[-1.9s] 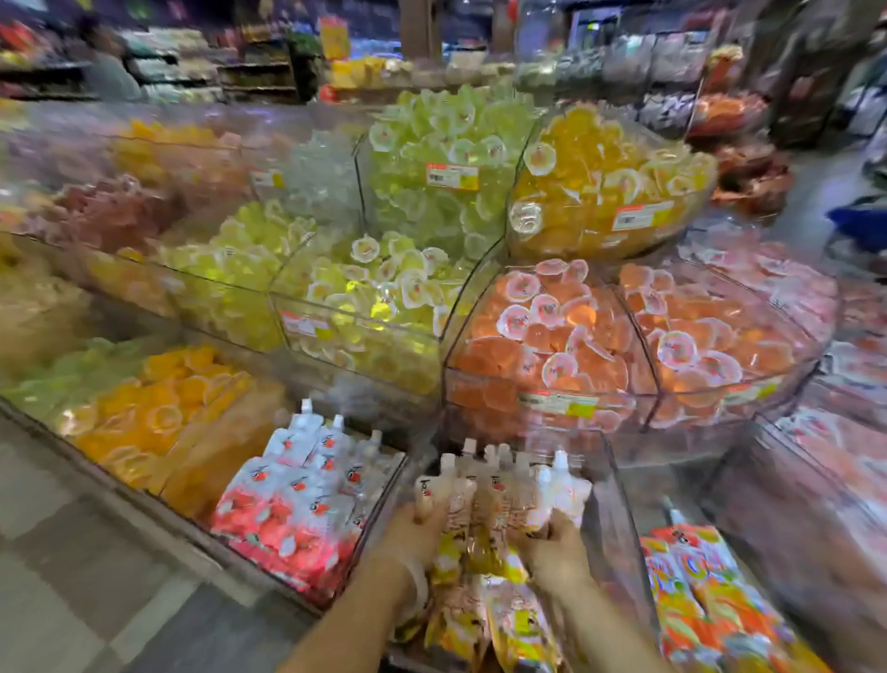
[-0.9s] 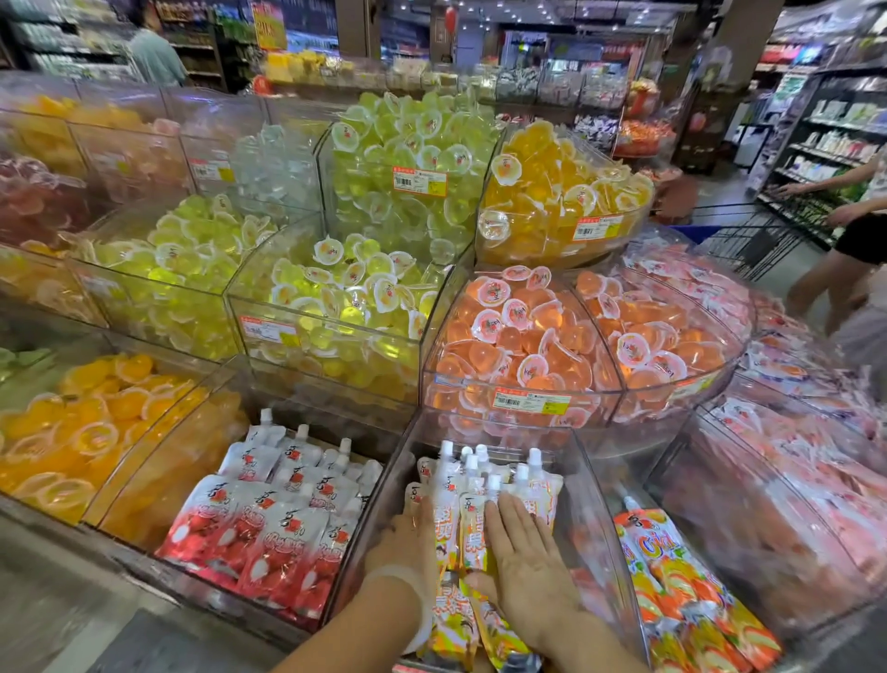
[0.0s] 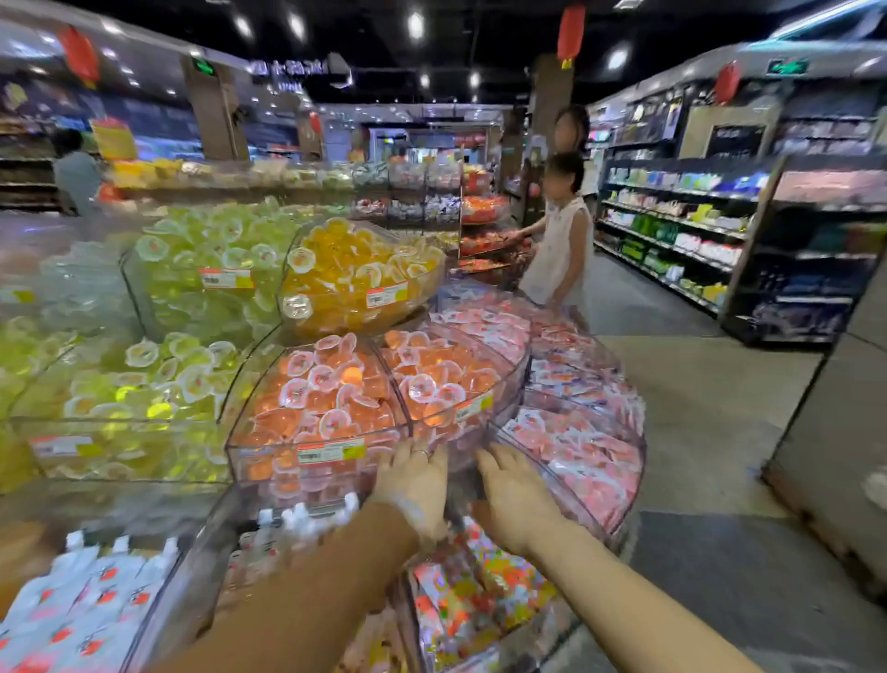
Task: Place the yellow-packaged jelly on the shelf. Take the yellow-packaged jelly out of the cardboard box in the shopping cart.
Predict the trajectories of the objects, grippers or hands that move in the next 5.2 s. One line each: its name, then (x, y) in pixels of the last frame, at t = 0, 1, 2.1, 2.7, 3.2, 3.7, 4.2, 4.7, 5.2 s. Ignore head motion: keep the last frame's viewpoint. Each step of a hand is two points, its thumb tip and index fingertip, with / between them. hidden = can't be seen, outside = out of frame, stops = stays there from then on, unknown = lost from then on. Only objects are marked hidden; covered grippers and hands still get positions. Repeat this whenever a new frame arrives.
left hand: (440, 516)/(437, 434) outside outside outside outside outside outside outside outside
right hand: (471, 497)/(475, 442) outside outside outside outside outside outside outside outside

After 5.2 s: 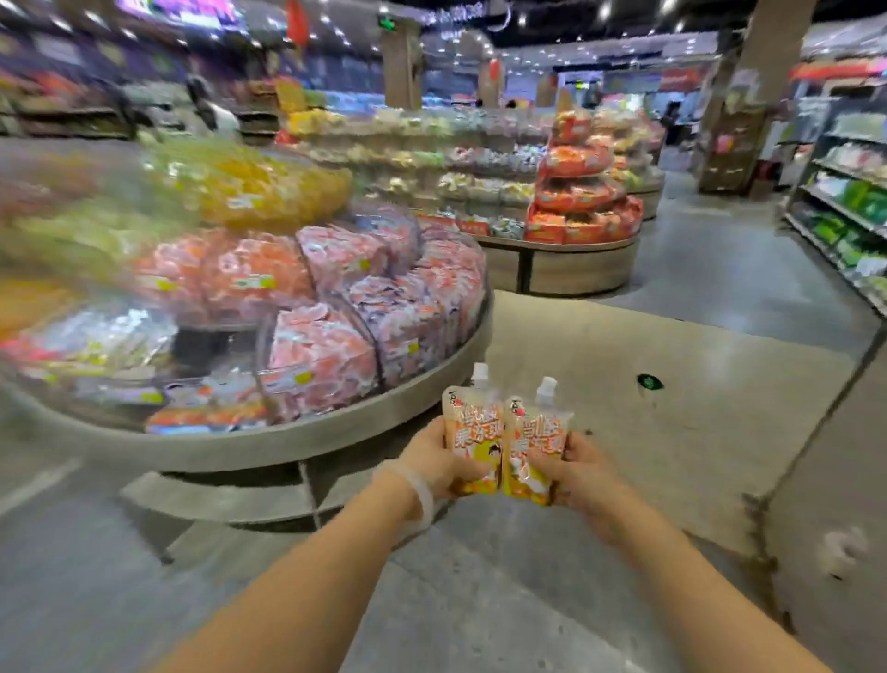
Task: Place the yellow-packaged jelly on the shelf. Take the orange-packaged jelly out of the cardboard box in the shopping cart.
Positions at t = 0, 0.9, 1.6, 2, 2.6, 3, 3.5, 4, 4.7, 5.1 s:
yellow jelly pouch: (474, 434) outside outside (35, 338) (51, 350) (50, 348) (49, 331) hidden hidden hidden
yellow jelly pouch: (534, 448) (24, 359) (16, 358) (98, 346) (93, 351) (82, 354) (74, 348) hidden hidden hidden
left hand: (495, 478)/(484, 431) outside outside (32, 353)/(39, 348) (46, 352)/(54, 328) (47, 368)/(70, 338) (38, 361)/(68, 328) (76, 359)/(122, 321) (184, 611)/(258, 574) (504, 581)/(573, 540)
right hand: (524, 456)/(524, 442) (26, 371)/(21, 356) (4, 362)/(30, 351) (84, 357)/(115, 348) (85, 353)/(124, 348) (60, 369)/(102, 345) (45, 361)/(88, 340) (100, 361)/(142, 346) (177, 664)/outside (525, 632)/(604, 639)

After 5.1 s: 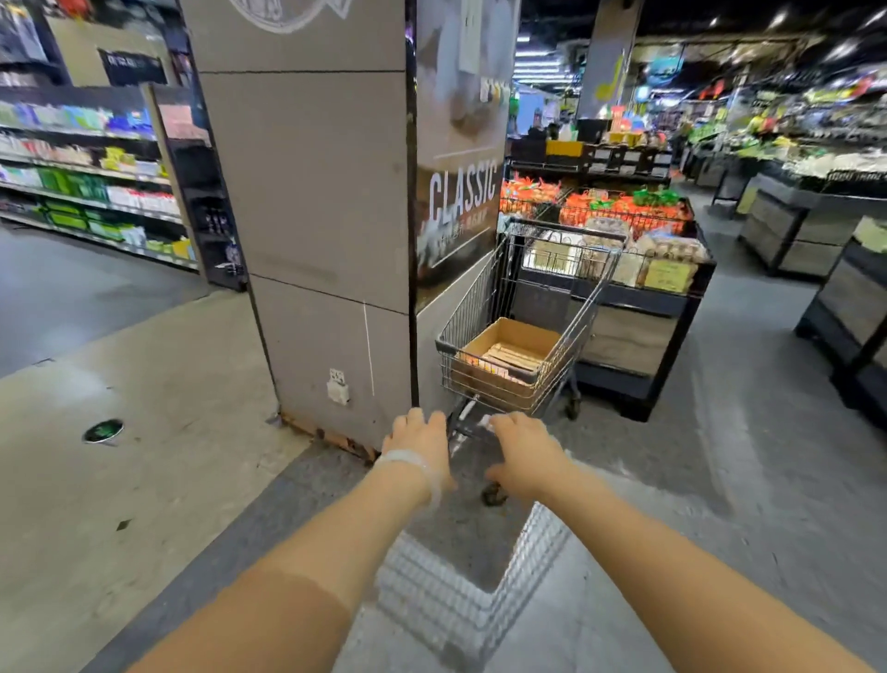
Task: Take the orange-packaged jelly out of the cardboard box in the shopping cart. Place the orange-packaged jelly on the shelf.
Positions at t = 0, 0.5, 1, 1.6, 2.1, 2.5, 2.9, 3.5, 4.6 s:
orange Cici jelly pouch: hidden hidden (489, 371) (489, 371) (492, 372) (490, 363) (501, 322) (498, 274) outside
orange Cici jelly pouch: hidden hidden (507, 377) (507, 377) (509, 385) (509, 377) (522, 326) (522, 275) outside
left hand: (456, 478)/(438, 422) (469, 372)/(463, 347) (484, 318)/(480, 307) (489, 352)/(484, 353) (494, 370)/(484, 372) (493, 361)/(491, 363) (500, 327)/(501, 322) (503, 286)/(502, 274) outside
right hand: (488, 469)/(491, 426) (495, 369)/(501, 350) (508, 320)/(512, 313) (507, 361)/(517, 365) (500, 382)/(510, 394) (498, 372)/(510, 385) (518, 324)/(519, 328) (520, 273)/(517, 276) outside

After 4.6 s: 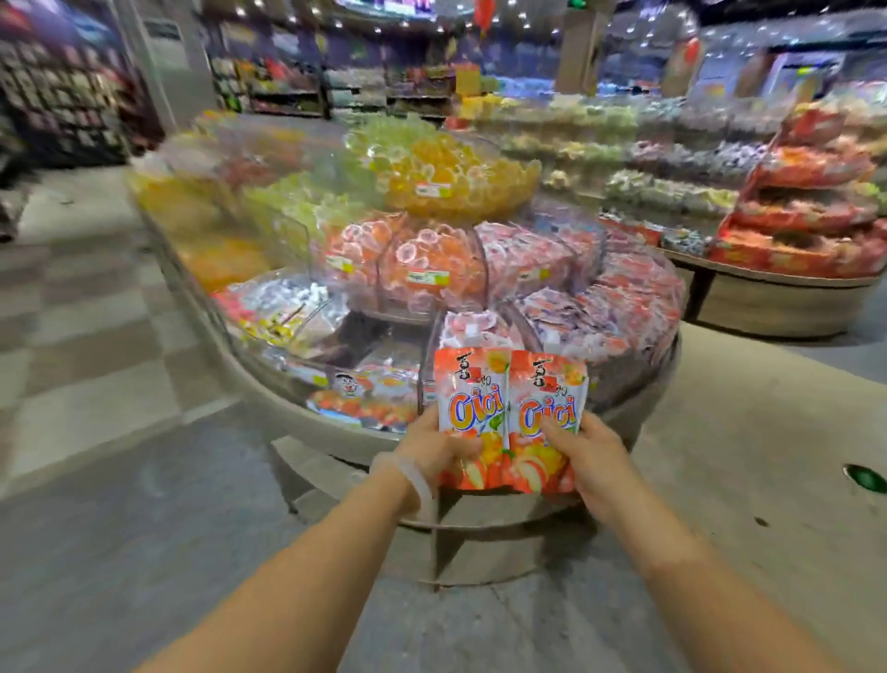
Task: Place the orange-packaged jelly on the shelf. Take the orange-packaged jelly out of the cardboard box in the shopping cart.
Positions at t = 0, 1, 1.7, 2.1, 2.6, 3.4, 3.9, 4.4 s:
orange Cici jelly pouch: (473, 416) (346, 321) (361, 344) (361, 345) (350, 325) hidden hidden hidden
orange Cici jelly pouch: (545, 419) (378, 323) (389, 343) (391, 346) (382, 330) hidden hidden hidden
left hand: (482, 451)/(483, 416) (340, 330)/(344, 327) (355, 340)/(360, 353) (356, 351)/(346, 366) (376, 342)/(377, 337) (653, 508)/(680, 470) outside unknown
right hand: (534, 421)/(533, 413) (368, 325)/(372, 325) (384, 344)/(388, 339) (385, 344)/(392, 343) (377, 343)/(393, 341) (691, 542)/(747, 527) unknown

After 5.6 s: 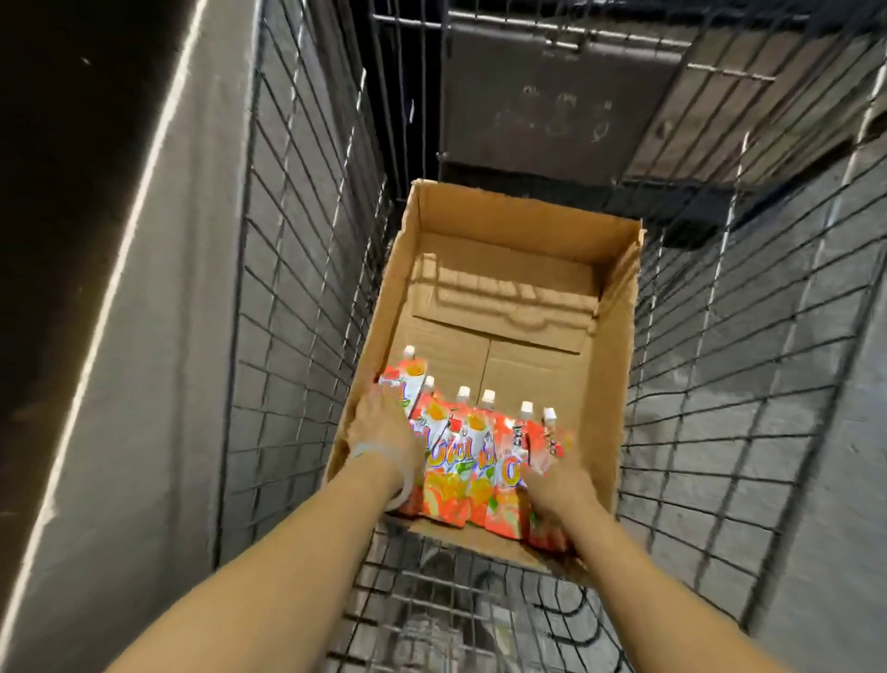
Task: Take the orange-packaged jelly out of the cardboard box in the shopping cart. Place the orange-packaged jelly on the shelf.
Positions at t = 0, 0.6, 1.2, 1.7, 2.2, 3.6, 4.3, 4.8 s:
orange Cici jelly pouch: (402, 393) (414, 405) (456, 452) (452, 452) (415, 466) hidden hidden hidden
orange Cici jelly pouch: (550, 458) (539, 453) (525, 471) (515, 464) (541, 418) hidden hidden hidden
left hand: (415, 431)/(380, 377) (412, 419)/(381, 384) (455, 469)/(421, 440) (444, 479)/(427, 454) (433, 455)/(416, 433) unknown
right hand: (517, 466)/(550, 462) (520, 476)/(550, 467) (527, 471)/(553, 464) (514, 473)/(523, 454) (535, 452)/(529, 418) unknown

